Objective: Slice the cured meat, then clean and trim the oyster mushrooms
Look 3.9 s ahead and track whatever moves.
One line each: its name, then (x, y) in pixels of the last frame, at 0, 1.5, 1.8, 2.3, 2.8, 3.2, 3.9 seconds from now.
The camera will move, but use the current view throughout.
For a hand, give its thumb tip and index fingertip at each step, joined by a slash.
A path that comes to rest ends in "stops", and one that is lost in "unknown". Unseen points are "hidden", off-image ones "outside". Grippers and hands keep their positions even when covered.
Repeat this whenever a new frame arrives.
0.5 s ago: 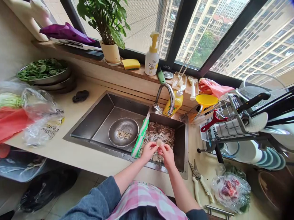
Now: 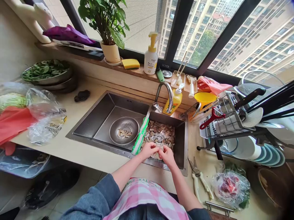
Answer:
handful of oyster mushrooms: (160, 147) (146, 144) (149, 140) (157, 141) (164, 148) (160, 145) (159, 145)
left hand: (160, 148)/(157, 151) (152, 144)/(149, 145) (155, 139)/(152, 140) (160, 143)/(159, 142) (156, 140)/(155, 140) (161, 147)/(159, 145) (154, 138)/(152, 138)
right hand: (158, 149)/(161, 152) (155, 126)/(157, 130) (161, 132)/(165, 136) (160, 144)/(161, 143) (168, 146)/(169, 148) (161, 147)/(162, 147) (166, 143)/(167, 145)

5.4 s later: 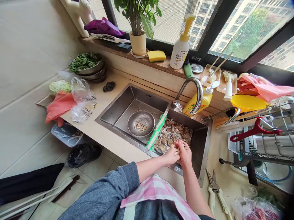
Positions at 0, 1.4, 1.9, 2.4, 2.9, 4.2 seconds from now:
handful of oyster mushrooms: (177, 150) (180, 149) (178, 148) (153, 126) hidden hidden
handful of oyster mushrooms: hidden hidden hidden hidden (176, 140) (171, 145)
left hand: (182, 156)/(180, 147) (183, 149)/(180, 153) (181, 149)/(180, 155) (155, 126)/(156, 129) (157, 133)/(157, 132) (173, 141)/(169, 139)
right hand: (179, 142)/(179, 140) (187, 134)/(183, 141) (186, 135)/(181, 141) (175, 133)/(173, 133) (173, 140)/(173, 140) (181, 144)/(181, 147)

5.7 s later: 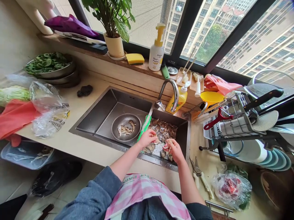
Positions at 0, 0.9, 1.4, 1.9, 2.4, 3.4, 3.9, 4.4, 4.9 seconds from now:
handful of oyster mushrooms: (164, 145) (174, 142) (174, 141) (168, 144) (173, 142) (127, 126) hidden hidden hidden
left hand: (159, 138)/(155, 135) (160, 150)/(162, 150) (160, 151)/(162, 152) (160, 153)/(162, 153) (161, 153)/(162, 153) (132, 129)/(125, 125) (148, 139)/(148, 137) (160, 139)/(160, 138) (160, 146)/(158, 145)
right hand: (168, 142)/(167, 141) (179, 134)/(174, 143) (178, 134)/(174, 142) (170, 136)/(170, 139) (177, 135)/(172, 142) unknown

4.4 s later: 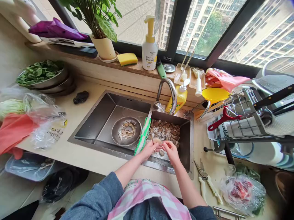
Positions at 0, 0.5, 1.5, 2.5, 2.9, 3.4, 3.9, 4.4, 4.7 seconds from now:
handful of oyster mushrooms: (158, 142) (158, 149) (158, 153) (158, 154) (156, 152) (147, 148) (152, 147) (157, 146) (152, 141)
left hand: (160, 143)/(161, 142) (160, 152)/(158, 150) (158, 158)/(157, 151) (156, 154)/(155, 148) (158, 150)/(154, 147) (151, 144)/(149, 144) (156, 147)/(154, 146) (158, 146)/(157, 144) (154, 143)/(153, 141)
right hand: (163, 143)/(162, 143) (159, 150)/(160, 150) (158, 157)/(159, 156) (162, 151)/(162, 151) (163, 151)/(162, 146) (160, 145)/(164, 145) (159, 141)/(161, 142) (161, 146)/(162, 146) (169, 144)/(170, 144)

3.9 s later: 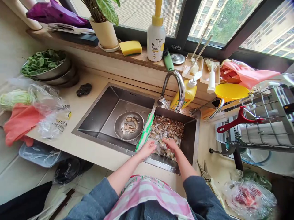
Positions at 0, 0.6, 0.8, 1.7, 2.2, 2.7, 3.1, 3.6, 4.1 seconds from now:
handful of oyster mushrooms: (154, 145) (159, 144) (155, 139) (162, 148) (172, 148) (160, 147) (163, 148) (161, 151) (162, 153)
left hand: (159, 145)/(156, 143) (160, 145)/(160, 142) (156, 142)/(155, 139) (164, 151)/(161, 150) (158, 144)/(156, 143) (163, 149)/(160, 148) (159, 143)/(156, 143) (163, 145)/(163, 147) (164, 153)/(159, 148)
right hand: (162, 139)/(164, 140) (163, 145)/(165, 145) (172, 144)/(173, 144) (165, 150)/(167, 149) (172, 147)/(173, 148) (160, 149)/(164, 151) (171, 146)/(173, 147) (163, 148)/(164, 145) (161, 149)/(164, 150)

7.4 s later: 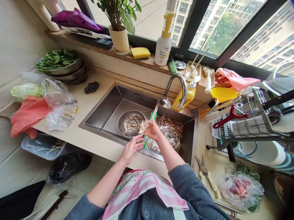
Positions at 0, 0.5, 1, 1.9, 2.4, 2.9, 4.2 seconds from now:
oyster mushroom piece: hidden hidden (156, 141) (163, 141) (164, 141) (163, 144) (153, 143)
left hand: (136, 136)/(142, 136) (134, 142)/(138, 143) (145, 146)/(147, 146) (164, 142)/(163, 144) (165, 137)/(164, 139) (166, 141)/(163, 143) (156, 144)/(158, 142)
right hand: (153, 119)/(147, 122) (162, 133)/(164, 133) (155, 140)/(157, 141) (164, 144)/(162, 144) (169, 144)/(167, 142) (166, 144)/(168, 145) (161, 134)/(161, 136)

